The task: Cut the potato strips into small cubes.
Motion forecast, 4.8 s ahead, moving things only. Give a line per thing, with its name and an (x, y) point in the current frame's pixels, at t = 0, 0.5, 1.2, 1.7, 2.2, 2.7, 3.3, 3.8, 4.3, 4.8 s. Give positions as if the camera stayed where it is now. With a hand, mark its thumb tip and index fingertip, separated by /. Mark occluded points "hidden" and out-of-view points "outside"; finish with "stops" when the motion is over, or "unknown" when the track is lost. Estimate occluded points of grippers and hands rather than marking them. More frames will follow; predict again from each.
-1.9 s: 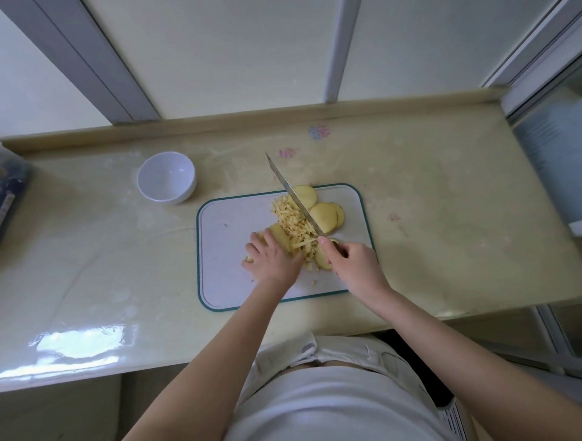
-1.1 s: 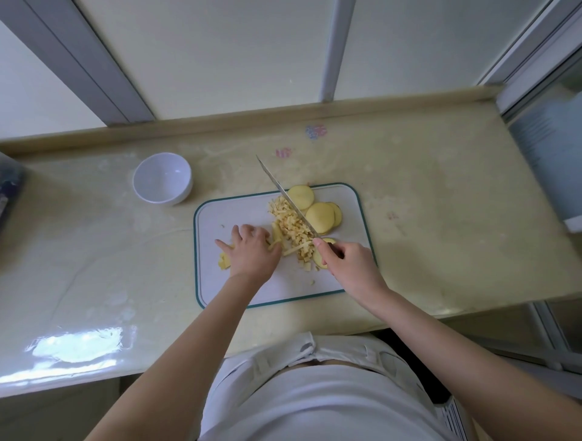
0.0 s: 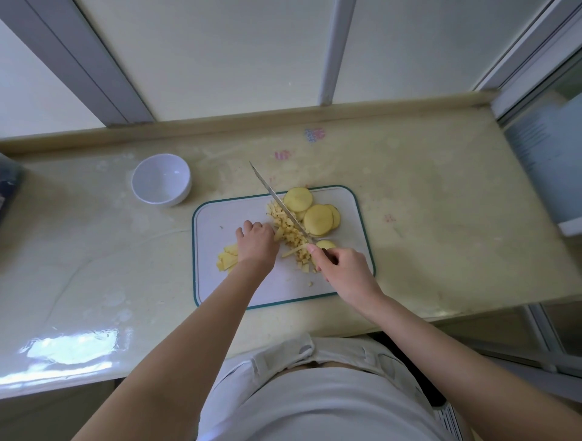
steel kitchen knife: (290, 215) (292, 212) (299, 210) (282, 228) (280, 232) (274, 240) (276, 240) (277, 239) (276, 234) (268, 241)
bunch of potato strips: (238, 255) (248, 253) (241, 256) (252, 255) (249, 255) (250, 255) (255, 253) (259, 252) stops
left hand: (273, 236)/(269, 235) (260, 248)/(263, 235) (286, 240)/(282, 236) (263, 267)/(253, 228) (274, 257)/(272, 240) (234, 249)/(224, 232) (274, 262)/(242, 224) (270, 263)/(249, 228) (265, 275)/(245, 246) (267, 272)/(246, 245)
right hand: (308, 245)/(324, 274) (309, 242)/(321, 270) (317, 241)/(329, 272) (303, 256)/(313, 285) (298, 257)/(307, 288) (292, 264)/(300, 293) (294, 262)/(305, 294) (294, 260)/(306, 291) (296, 255)/(307, 287) (288, 257)/(304, 290)

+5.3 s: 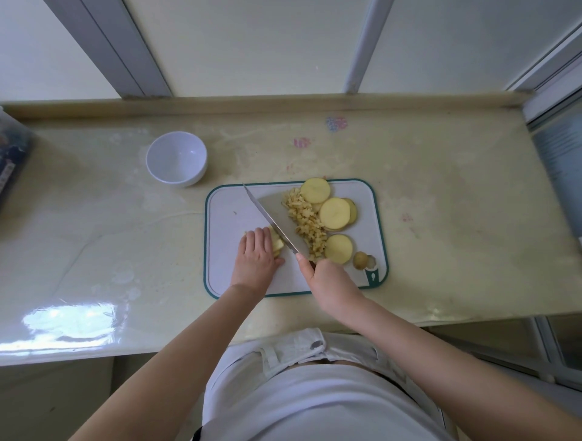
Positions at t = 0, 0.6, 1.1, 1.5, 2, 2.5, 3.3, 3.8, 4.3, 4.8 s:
steel kitchen knife: (280, 232) (284, 230) (294, 224) (296, 219) (287, 227) (285, 229) (285, 229) (297, 221) (290, 225) (288, 230)
left hand: (279, 260)/(260, 231) (277, 260)/(259, 234) (275, 259)/(259, 233) (282, 251)/(266, 229) (282, 255)/(264, 233) (281, 254)/(265, 233) (281, 253)/(265, 234) (282, 251)/(266, 231) (290, 255)/(268, 225) (288, 252)/(269, 234)
right hand: (296, 254)/(316, 284) (302, 253)/(316, 281) (311, 246)/(328, 280) (314, 242)/(328, 277) (308, 250)/(329, 284) (305, 249)/(327, 282) (304, 250)/(324, 281) (314, 243)/(333, 276) (310, 248)/(329, 282) (309, 251)/(332, 283)

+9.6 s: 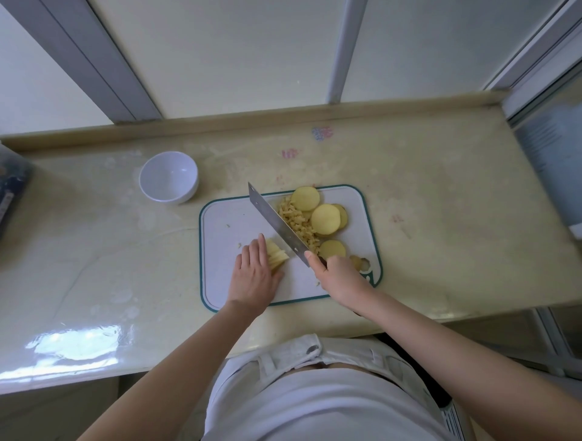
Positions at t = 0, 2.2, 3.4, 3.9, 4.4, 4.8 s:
steel kitchen knife: (286, 232) (272, 242) (284, 237) (278, 239) (284, 232) (283, 226)
left hand: (280, 271)/(256, 240) (274, 270)/(261, 249) (283, 271)/(275, 252) (283, 273)/(258, 247) (283, 262)/(264, 246) (289, 264)/(267, 242)
right hand: (305, 251)/(329, 282) (291, 266)/(310, 292) (302, 261)/(318, 293) (294, 263)/(311, 295) (301, 256)/(319, 289) (302, 252)/(322, 284)

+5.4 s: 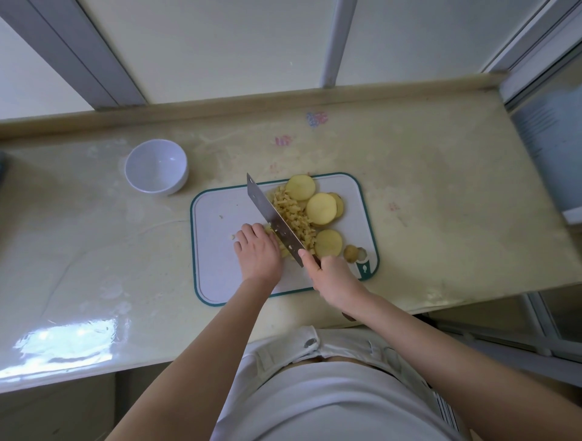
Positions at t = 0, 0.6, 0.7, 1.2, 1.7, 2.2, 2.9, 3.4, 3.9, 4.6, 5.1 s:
steel kitchen knife: (280, 226) (274, 225) (274, 225) (274, 227) (279, 224) (277, 221) (273, 227) (269, 223) (265, 223) (269, 222) (277, 216)
left hand: (267, 233)/(261, 240) (265, 235)/(262, 240) (266, 235)/(263, 237) (264, 235)/(262, 238) (265, 234)/(260, 238) (261, 234)/(258, 235) (260, 233)/(257, 237) (260, 231)/(257, 237) (259, 234)/(259, 240) (262, 231)/(258, 234) (288, 259)/(256, 231)
right hand: (299, 247)/(314, 285) (293, 245)/(311, 273) (292, 246)/(310, 275) (294, 249)/(314, 278) (300, 241)/(317, 271) (297, 244)/(314, 276) (293, 247)/(311, 280) (290, 243)/(308, 276) (288, 248)/(298, 272) (291, 240)/(310, 272) (297, 238)/(314, 270)

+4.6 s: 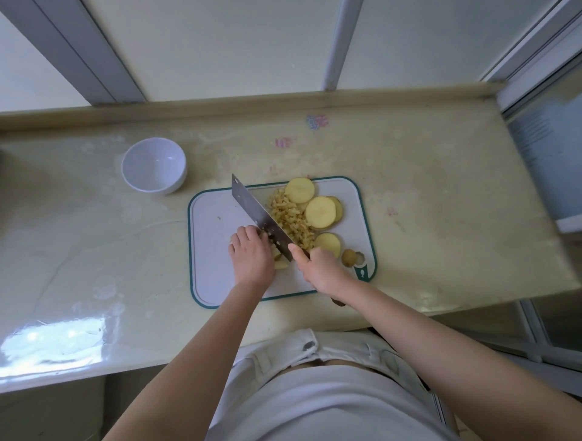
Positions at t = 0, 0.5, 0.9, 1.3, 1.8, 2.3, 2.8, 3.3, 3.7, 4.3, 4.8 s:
left hand: (260, 233)/(256, 236) (286, 262)/(254, 233) (277, 265)/(251, 243) (275, 261)/(253, 246) (274, 260)/(253, 246) (274, 259)/(253, 245) (275, 260)/(253, 244) stops
right hand: (290, 243)/(308, 276) (296, 242)/(313, 274) (293, 254)/(307, 285) (292, 254)/(312, 286) (290, 251)/(312, 283) (289, 254)/(310, 286) (285, 258)/(300, 285) (293, 251)/(312, 282) (291, 246)/(307, 279) (289, 247)/(307, 280) (295, 249)/(315, 280)

